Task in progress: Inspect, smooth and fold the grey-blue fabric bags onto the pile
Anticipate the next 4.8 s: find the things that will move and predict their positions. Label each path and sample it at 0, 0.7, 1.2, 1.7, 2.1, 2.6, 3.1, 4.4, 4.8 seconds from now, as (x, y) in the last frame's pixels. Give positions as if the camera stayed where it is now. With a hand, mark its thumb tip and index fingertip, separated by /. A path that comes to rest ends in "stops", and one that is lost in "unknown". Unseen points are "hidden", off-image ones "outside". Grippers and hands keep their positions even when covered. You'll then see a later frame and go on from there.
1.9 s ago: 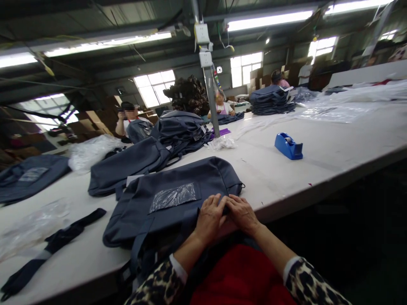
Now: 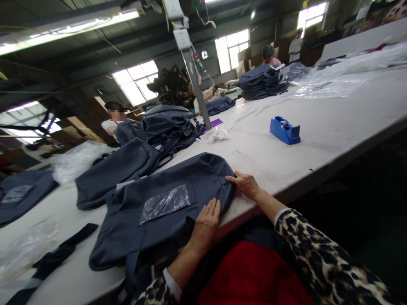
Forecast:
grey-blue fabric bag: (165, 208) (196, 190) (191, 197) (193, 194) (186, 191) (194, 209) (213, 218) (210, 202) (215, 206)
left hand: (213, 216)/(220, 202) (246, 206)/(245, 198) (152, 263)/(154, 241) (161, 256)/(155, 235) (147, 251)/(142, 230) (73, 191)/(85, 178) (175, 188)/(169, 198) (185, 228)/(182, 205) (186, 227)/(184, 205)
right hand: (234, 183)/(226, 178) (246, 194)/(233, 185) unknown

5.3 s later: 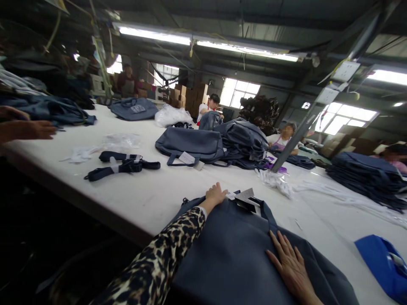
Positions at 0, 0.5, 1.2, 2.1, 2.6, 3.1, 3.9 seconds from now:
grey-blue fabric bag: (248, 258) (242, 248) (243, 247) (254, 261) (251, 266) (244, 269) (237, 254)
left hand: (231, 189)/(225, 187) (231, 198)/(228, 191) (233, 197)/(232, 189) (234, 203)/(236, 203) (232, 229)/(234, 221) stops
right hand: (270, 254)/(272, 234) (249, 208)/(260, 190) (232, 219)/(227, 216) (232, 225)/(227, 217) (237, 231)/(233, 229) (244, 239)/(248, 223) outside

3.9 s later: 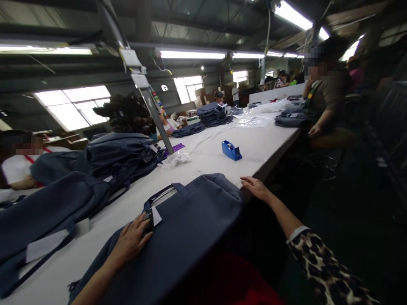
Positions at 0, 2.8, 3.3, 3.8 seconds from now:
grey-blue fabric bag: (172, 237) (166, 224) (149, 244) (192, 181)
left hand: (149, 231)/(151, 222) (84, 304)/(110, 271) unknown
right hand: (242, 181)/(240, 179) (196, 225)/(175, 222) (174, 221)/(161, 219) (283, 161)/(279, 159)

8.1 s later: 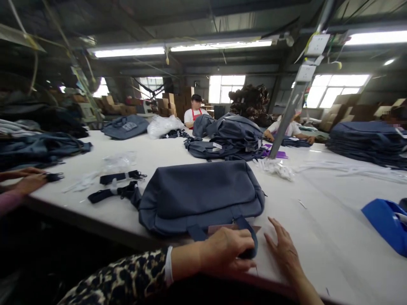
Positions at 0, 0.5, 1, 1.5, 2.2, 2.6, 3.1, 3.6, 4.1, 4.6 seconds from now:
grey-blue fabric bag: (202, 197) (206, 194) (206, 202) (212, 201) (220, 200) (228, 224) (247, 242) (264, 217) (251, 211) (269, 219)
left hand: (255, 269)/(249, 256) (191, 227)/(196, 221) (206, 184)/(207, 197) (200, 248)/(208, 225) (217, 236)/(222, 231) (258, 242)/(264, 225) (215, 239)/(210, 244) (319, 288)/(322, 274) (218, 207)/(221, 211) (217, 229)/(229, 213)
right hand: (267, 231)/(269, 217) (240, 223)/(235, 217) (250, 208)/(248, 210) (248, 209)/(248, 213) (271, 265)/(263, 259) (255, 259)/(250, 249) (274, 224)/(273, 221) (292, 237)/(289, 219) (294, 259)/(285, 245) (285, 265)/(286, 247)

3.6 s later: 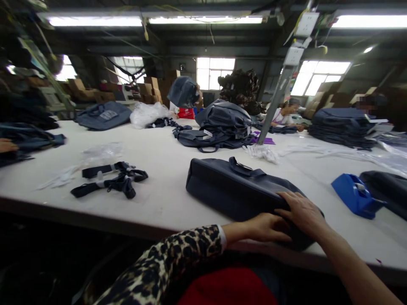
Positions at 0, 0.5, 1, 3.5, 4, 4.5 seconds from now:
grey-blue fabric bag: (251, 195) (240, 191) (255, 197) (317, 111) hidden hidden
left hand: (293, 243)/(296, 233) (209, 190)/(212, 194) (209, 210)/(221, 196) unknown
right hand: (274, 209)/(272, 195) (276, 226)/(269, 216) (268, 232)/(269, 218) outside unknown

